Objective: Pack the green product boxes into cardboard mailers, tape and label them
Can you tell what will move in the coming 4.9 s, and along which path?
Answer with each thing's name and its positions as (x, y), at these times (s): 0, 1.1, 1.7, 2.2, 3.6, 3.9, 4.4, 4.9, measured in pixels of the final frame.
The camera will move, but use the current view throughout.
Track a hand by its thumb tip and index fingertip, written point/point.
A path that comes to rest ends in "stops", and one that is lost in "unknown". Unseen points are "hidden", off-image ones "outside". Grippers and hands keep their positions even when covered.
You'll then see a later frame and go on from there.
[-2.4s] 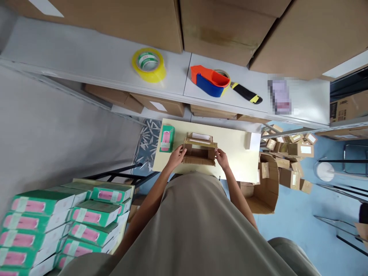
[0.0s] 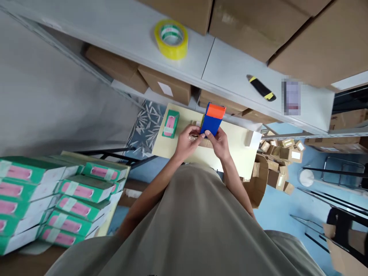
brown cardboard mailer box: (199, 135) (199, 135) (199, 135) (199, 135) (205, 132) (209, 133) (216, 133) (218, 134)
orange and blue tape dispenser: (212, 120) (207, 151) (204, 155) (204, 153) (211, 139) (212, 140) (242, 145) (229, 144)
left hand: (206, 135)/(200, 132) (197, 150)/(198, 145) (198, 148)/(193, 147) (188, 138)/(185, 140) (200, 136)/(200, 127) stops
right hand: (207, 130)/(206, 128) (204, 162)/(207, 156) (201, 166)/(206, 158) (201, 156)/(211, 159) (206, 142)/(213, 143) (208, 143)/(211, 145) (240, 147)/(246, 150) (228, 146)/(233, 145)

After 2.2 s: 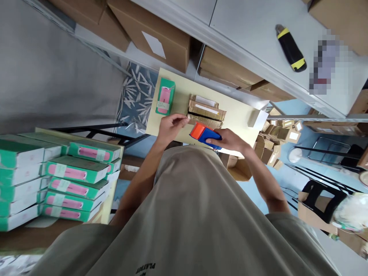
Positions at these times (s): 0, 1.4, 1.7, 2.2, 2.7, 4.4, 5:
brown cardboard mailer box: (206, 113) (209, 110) (214, 112) (221, 113) (224, 114) (213, 115) (221, 108)
orange and blue tape dispenser: (206, 136) (213, 118) (215, 120) (249, 125) (235, 124) (254, 10) (254, 10)
left hand: (189, 117)/(184, 120) (201, 115)/(201, 103) (199, 115)/(199, 104) (201, 115)/(198, 103) (202, 115)/(198, 103) unknown
right hand: (205, 141)/(215, 142) (208, 122)/(216, 123) (211, 124)/(214, 126) (245, 129)/(251, 133) (232, 127)/(236, 125) (225, 116)/(228, 113) (237, 126)/(228, 124)

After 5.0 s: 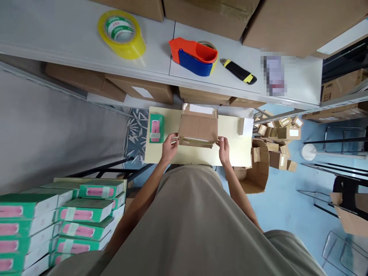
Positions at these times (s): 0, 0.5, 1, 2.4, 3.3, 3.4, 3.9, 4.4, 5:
brown cardboard mailer box: (198, 126) (194, 138) (193, 144) (153, 201) outside outside outside outside outside
crumpled white paper wad: hidden hidden hidden hidden hidden hidden outside (75, 249) (74, 250)
left hand: (178, 141)/(178, 135) (176, 146)/(179, 139) (174, 142)/(176, 140) (135, 205)/(136, 200) outside outside outside outside outside
right hand: (221, 138)/(216, 138) (213, 141)/(206, 145) (212, 143)/(209, 144) (172, 179)/(178, 172) outside/(51, 247) outside/(53, 245) outside/(47, 250) outside/(39, 253) outside/(37, 255)

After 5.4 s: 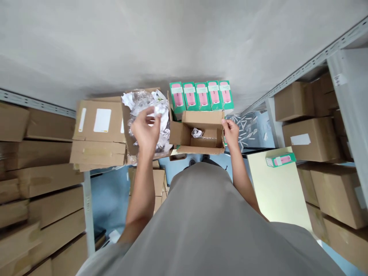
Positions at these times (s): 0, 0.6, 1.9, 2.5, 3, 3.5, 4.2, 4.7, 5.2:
brown cardboard mailer box: (200, 133) (223, 154) (293, 200) (288, 201) (288, 201) (288, 201) (288, 201) (285, 201) (266, 174)
green and pink product box: (281, 160) (281, 160) (281, 160) (281, 157) (304, 193) (291, 203) (284, 199) (282, 199) (263, 171)
crumpled white paper wad: (197, 133) (213, 146) (274, 183) (274, 183) hidden hidden hidden hidden hidden
crumpled white paper wad: (156, 112) (210, 157) (284, 195) (290, 202) (295, 209) hidden hidden hidden hidden
left hand: (162, 116)/(158, 110) (204, 144)/(196, 126) (286, 173)/(281, 169) (275, 165)/(275, 154) (295, 188)/(309, 185) (287, 194)/(296, 197) (281, 193)/(287, 193) (279, 186)/(274, 181) unknown
right hand: (223, 119)/(223, 127) (253, 150)/(246, 156) (305, 209)/(297, 208) unknown

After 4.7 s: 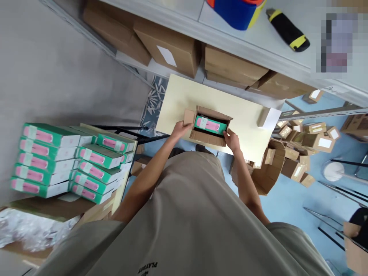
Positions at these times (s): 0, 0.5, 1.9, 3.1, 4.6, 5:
brown cardboard mailer box: (209, 126) (147, 146) (75, 193) (77, 194) (177, 137) (197, 123)
green and pink product box: (210, 125) (149, 142) (89, 185) (91, 183) (182, 136) (198, 124)
crumpled white paper wad: hidden hidden outside (90, 193) (169, 135) (187, 122)
crumpled white paper wad: hidden hidden hidden outside (192, 138) (206, 129)
right hand: (225, 131)/(224, 132) (169, 140)/(173, 144) (83, 174)/(96, 172) (83, 172)/(93, 169) (200, 138)/(200, 143) (213, 132)/(211, 130)

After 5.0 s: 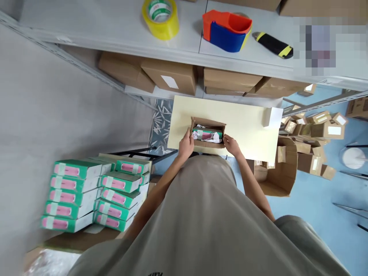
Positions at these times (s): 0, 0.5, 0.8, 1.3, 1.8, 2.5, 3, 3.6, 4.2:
orange and blue tape dispenser: (227, 31) (227, 31) (227, 31) (227, 31) (223, 27) (210, 131) (207, 139) (211, 141) (213, 144)
left hand: (193, 134)/(192, 129) (195, 135)/(187, 120) (197, 135)/(199, 129) (196, 134)/(198, 129) (206, 60)/(220, 41) (207, 142)/(204, 142) (201, 128)/(200, 129) (203, 135)/(203, 138) (204, 140)/(205, 140)
right hand: (224, 139)/(220, 138) (218, 136)/(229, 119) (218, 135)/(216, 130) (219, 134)/(216, 131) (217, 28)/(224, 20) (207, 138)/(209, 136) (209, 146)/(213, 143) (217, 150)/(218, 143) (221, 154)/(218, 145)

